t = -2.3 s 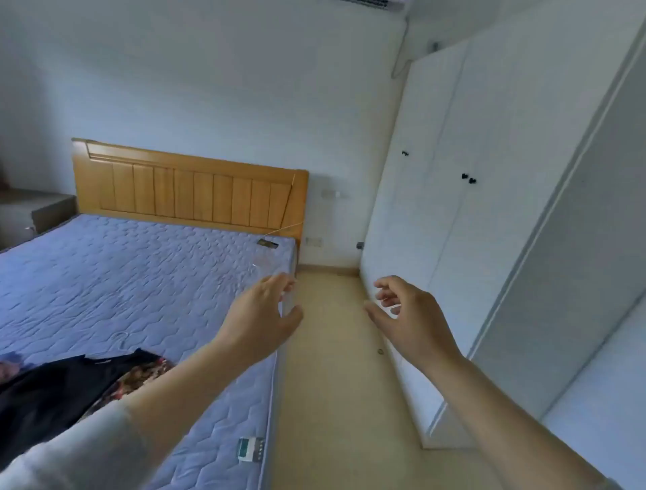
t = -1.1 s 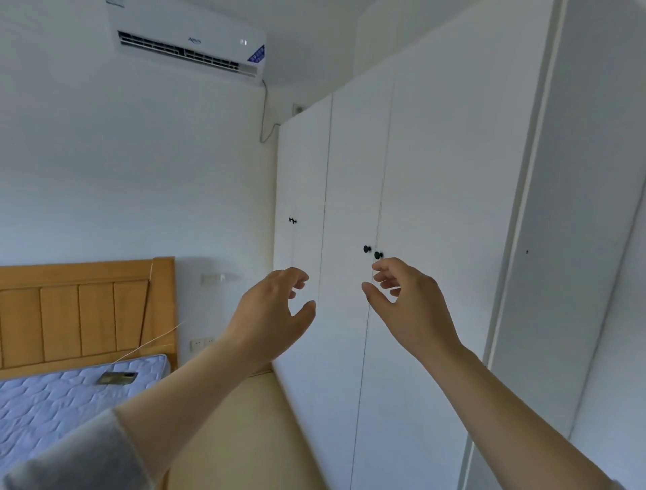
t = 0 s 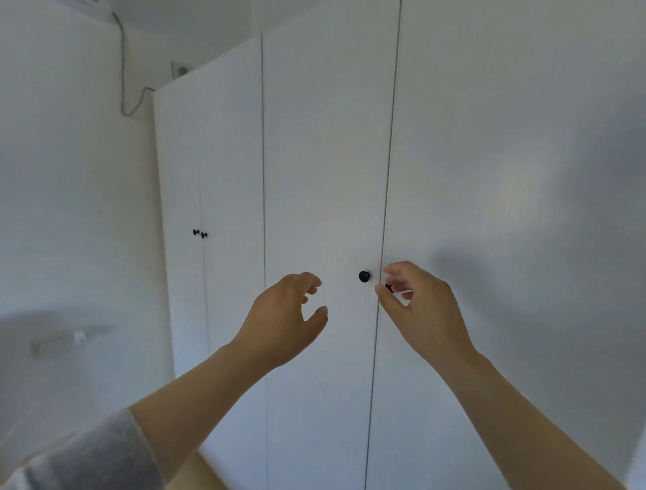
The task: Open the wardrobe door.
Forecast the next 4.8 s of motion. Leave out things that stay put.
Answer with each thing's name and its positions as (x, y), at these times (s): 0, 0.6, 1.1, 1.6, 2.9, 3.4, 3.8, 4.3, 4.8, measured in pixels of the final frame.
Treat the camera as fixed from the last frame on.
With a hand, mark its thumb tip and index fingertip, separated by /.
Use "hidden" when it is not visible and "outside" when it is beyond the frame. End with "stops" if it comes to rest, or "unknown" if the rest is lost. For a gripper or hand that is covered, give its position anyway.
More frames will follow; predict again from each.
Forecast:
white wardrobe door with black knob (right-hinged): (515, 253) (515, 253) (498, 262) (483, 262) (455, 260) (474, 277) (499, 293) outside outside
left hand: (324, 305)/(321, 281) (362, 289)/(363, 273) (361, 283)/(364, 273) (360, 286)/(364, 275) (346, 260)/(359, 260) (341, 272)/(338, 258) (360, 308)/(374, 300) (389, 366)/(407, 361) (420, 408)/(440, 407)
right hand: (379, 286)/(382, 274) (399, 277)/(407, 267) (382, 288)/(388, 280) (377, 293)/(386, 284) (341, 334)/(363, 325) (354, 351)/(386, 349) (364, 402)/(394, 384) outside outside

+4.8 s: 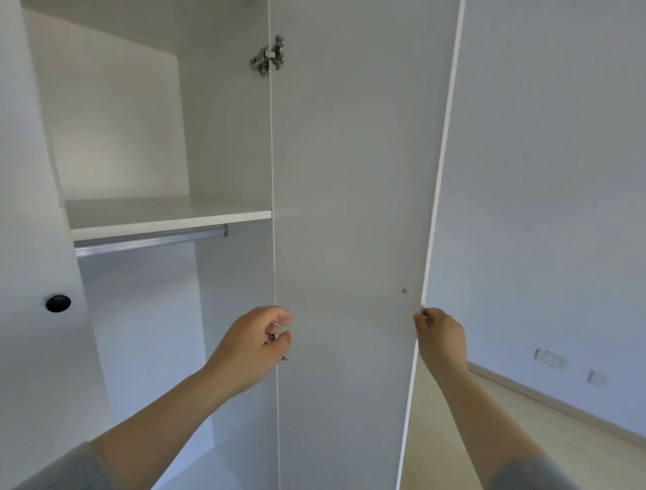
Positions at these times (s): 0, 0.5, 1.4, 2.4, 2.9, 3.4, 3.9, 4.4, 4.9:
white wardrobe door with black knob (right-hinged): (350, 242) (332, 228) stops
white wardrobe door with black knob (left-hinged): (38, 263) (38, 263) outside outside outside outside hidden hidden hidden
left hand: (285, 330)/(293, 318) (236, 321)/(244, 308) (71, 314)/(69, 301) (25, 370)/(46, 357) outside outside unknown
right hand: (421, 316)/(423, 327) (311, 312)/(310, 307) (190, 295)/(183, 291) (52, 268)/(22, 267) (45, 266)/(15, 280) outside unknown

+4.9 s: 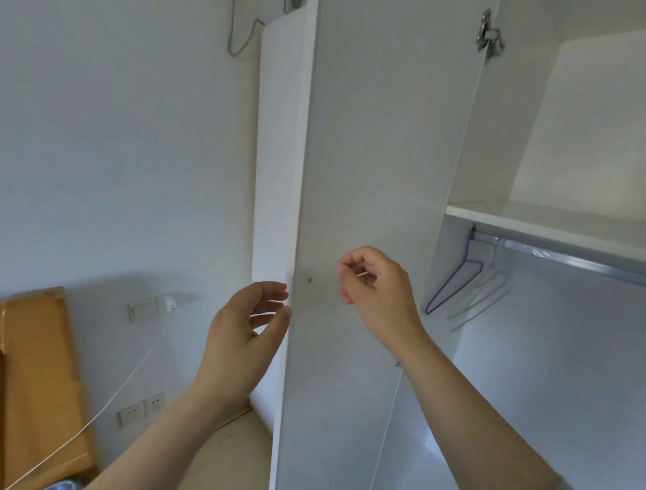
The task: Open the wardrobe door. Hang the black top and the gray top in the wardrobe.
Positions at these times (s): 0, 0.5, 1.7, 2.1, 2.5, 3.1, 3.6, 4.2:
left hand: (282, 308)/(289, 291) (532, 353)/(542, 335) unknown
right hand: (343, 270)/(340, 271) outside unknown

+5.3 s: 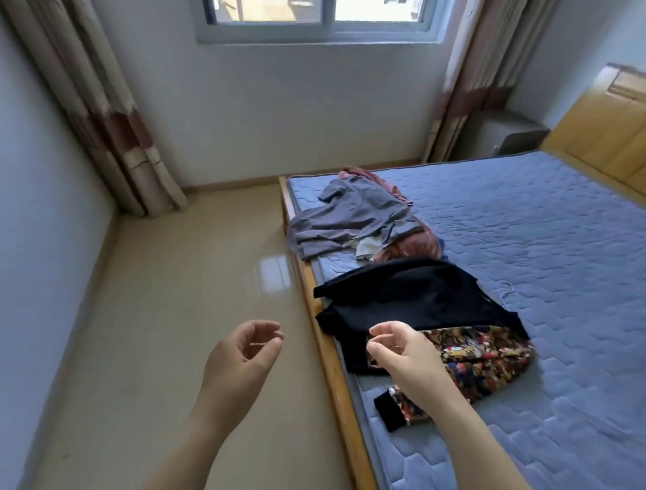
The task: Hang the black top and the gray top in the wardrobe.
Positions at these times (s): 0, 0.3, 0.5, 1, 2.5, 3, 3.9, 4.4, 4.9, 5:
black top with patterned sleeve on white hanger: (424, 308) (424, 308) (424, 308) (424, 308) (424, 308) (424, 308) (435, 317) (443, 306) (447, 265) (445, 253)
left hand: (277, 341)/(281, 331) (321, 292)/(326, 285) (357, 264)/(363, 257) (419, 226)/(426, 220) (454, 264)/(456, 265) (462, 267)/(465, 265) (469, 272)/(467, 272) (483, 265)/(479, 268) (483, 221)/(485, 222) (480, 207)/(482, 208)
right hand: (369, 344)/(368, 332) (390, 318)/(391, 311) (422, 301)/(425, 295) (470, 265)/(472, 260) (485, 295)/(486, 295) (491, 309)/(491, 309) (501, 315)/(519, 317) (515, 299)/(517, 303) (527, 252)/(526, 256) (527, 237)/(527, 242)

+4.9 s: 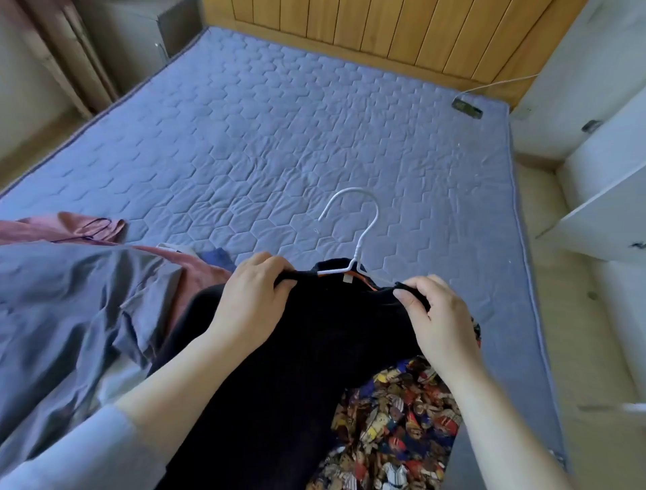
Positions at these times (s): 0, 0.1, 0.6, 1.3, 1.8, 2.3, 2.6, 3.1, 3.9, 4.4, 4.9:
black top with patterned sleeve on white hanger: (298, 384) (291, 393) outside outside outside outside outside outside outside (27, 373) (75, 360)
left hand: (290, 273)/(293, 270) (275, 283)/(279, 276) outside unknown
right hand: (399, 288)/(398, 291) (409, 295)/(408, 296) outside unknown

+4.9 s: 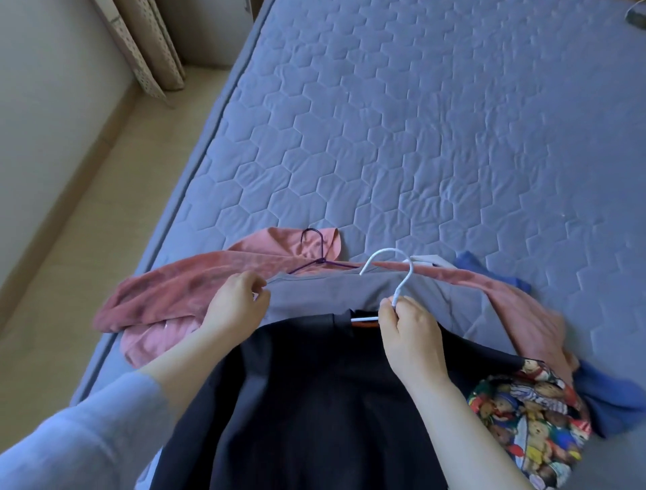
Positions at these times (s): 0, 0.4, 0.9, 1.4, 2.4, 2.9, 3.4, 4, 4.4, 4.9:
black top with patterned sleeve on white hanger: (328, 409) (330, 388) (329, 380) (340, 407) hidden hidden hidden hidden hidden hidden
left hand: (264, 288)/(262, 286) (275, 272)/(266, 279) (298, 269)/(289, 271) (315, 274)/(303, 292) unknown
right hand: (389, 301)/(391, 325) (382, 292)/(386, 314) (378, 289)/(382, 311) (389, 302)/(387, 322) unknown

